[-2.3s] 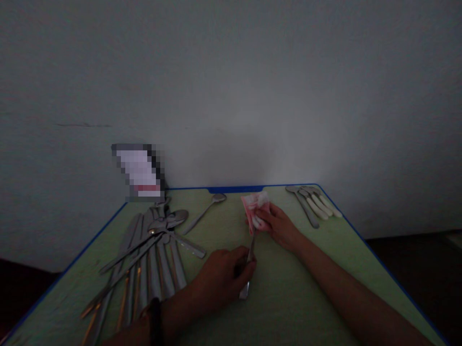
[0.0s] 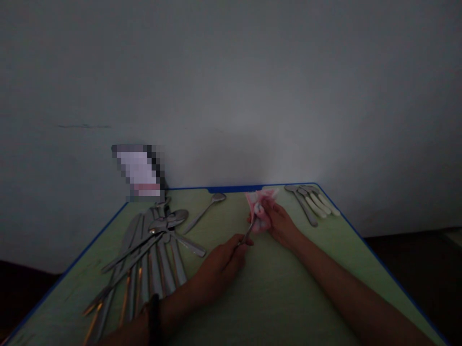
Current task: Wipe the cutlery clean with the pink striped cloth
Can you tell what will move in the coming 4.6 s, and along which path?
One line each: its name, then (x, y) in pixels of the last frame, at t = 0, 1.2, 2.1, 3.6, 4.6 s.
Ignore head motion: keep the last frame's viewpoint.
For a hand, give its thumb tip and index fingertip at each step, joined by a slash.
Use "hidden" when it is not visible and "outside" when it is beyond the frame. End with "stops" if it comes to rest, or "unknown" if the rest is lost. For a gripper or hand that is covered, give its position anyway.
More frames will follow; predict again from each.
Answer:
left hand: (247, 246)/(253, 247) (249, 250)/(250, 230) (247, 249)/(255, 251) (247, 255)/(256, 255) (250, 257)/(260, 262)

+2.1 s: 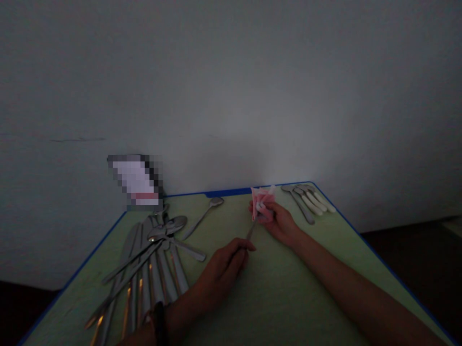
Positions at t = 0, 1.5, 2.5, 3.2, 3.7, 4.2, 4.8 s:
left hand: (246, 250)/(254, 252) (246, 256)/(255, 255) (249, 257)/(259, 262) (250, 261)/(258, 263) (251, 263)/(259, 265) (250, 264)/(259, 267) (249, 266)/(259, 269)
right hand: (264, 204)/(258, 200) (258, 211)/(255, 207) (262, 201)/(255, 208) (266, 195)/(257, 204) stops

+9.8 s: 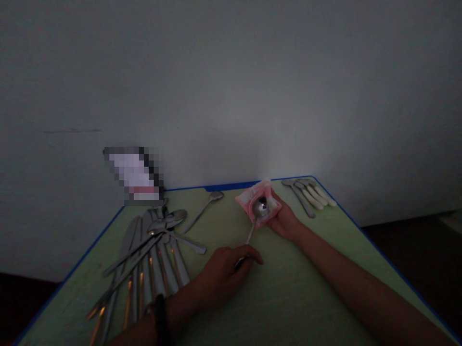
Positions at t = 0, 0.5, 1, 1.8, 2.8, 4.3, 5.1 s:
right hand: (268, 189)/(258, 194) (254, 211)/(251, 205) (263, 195)/(254, 207) (272, 187)/(256, 194) stops

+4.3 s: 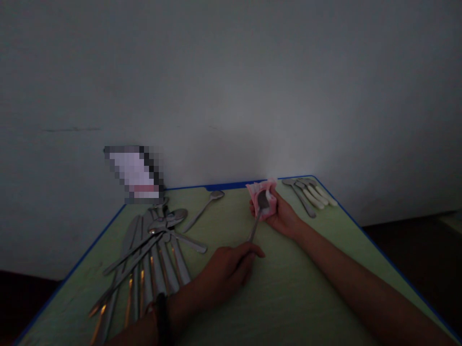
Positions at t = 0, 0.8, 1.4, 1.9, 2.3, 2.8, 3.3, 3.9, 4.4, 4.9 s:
right hand: (271, 187)/(256, 195) (271, 186)/(257, 195) (270, 187)/(256, 195) (270, 187)/(256, 195) (270, 187)/(256, 196) (270, 187)/(257, 196) (260, 200)/(259, 198) (262, 195)/(257, 205) (258, 205)/(257, 201) (256, 210)/(255, 204)

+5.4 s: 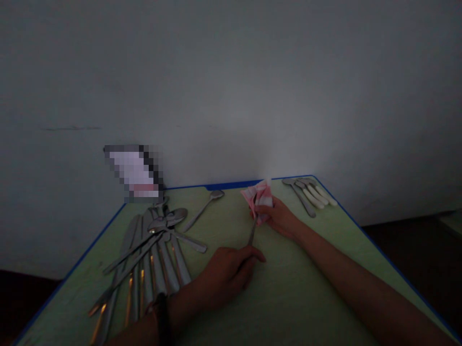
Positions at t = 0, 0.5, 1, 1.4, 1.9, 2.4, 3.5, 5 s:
right hand: (256, 210)/(256, 204) (256, 210)/(256, 204) (256, 209)/(256, 204) (256, 209)/(255, 204) (256, 209)/(255, 204) (255, 209)/(256, 204) (270, 186)/(258, 194) (267, 188)/(257, 194)

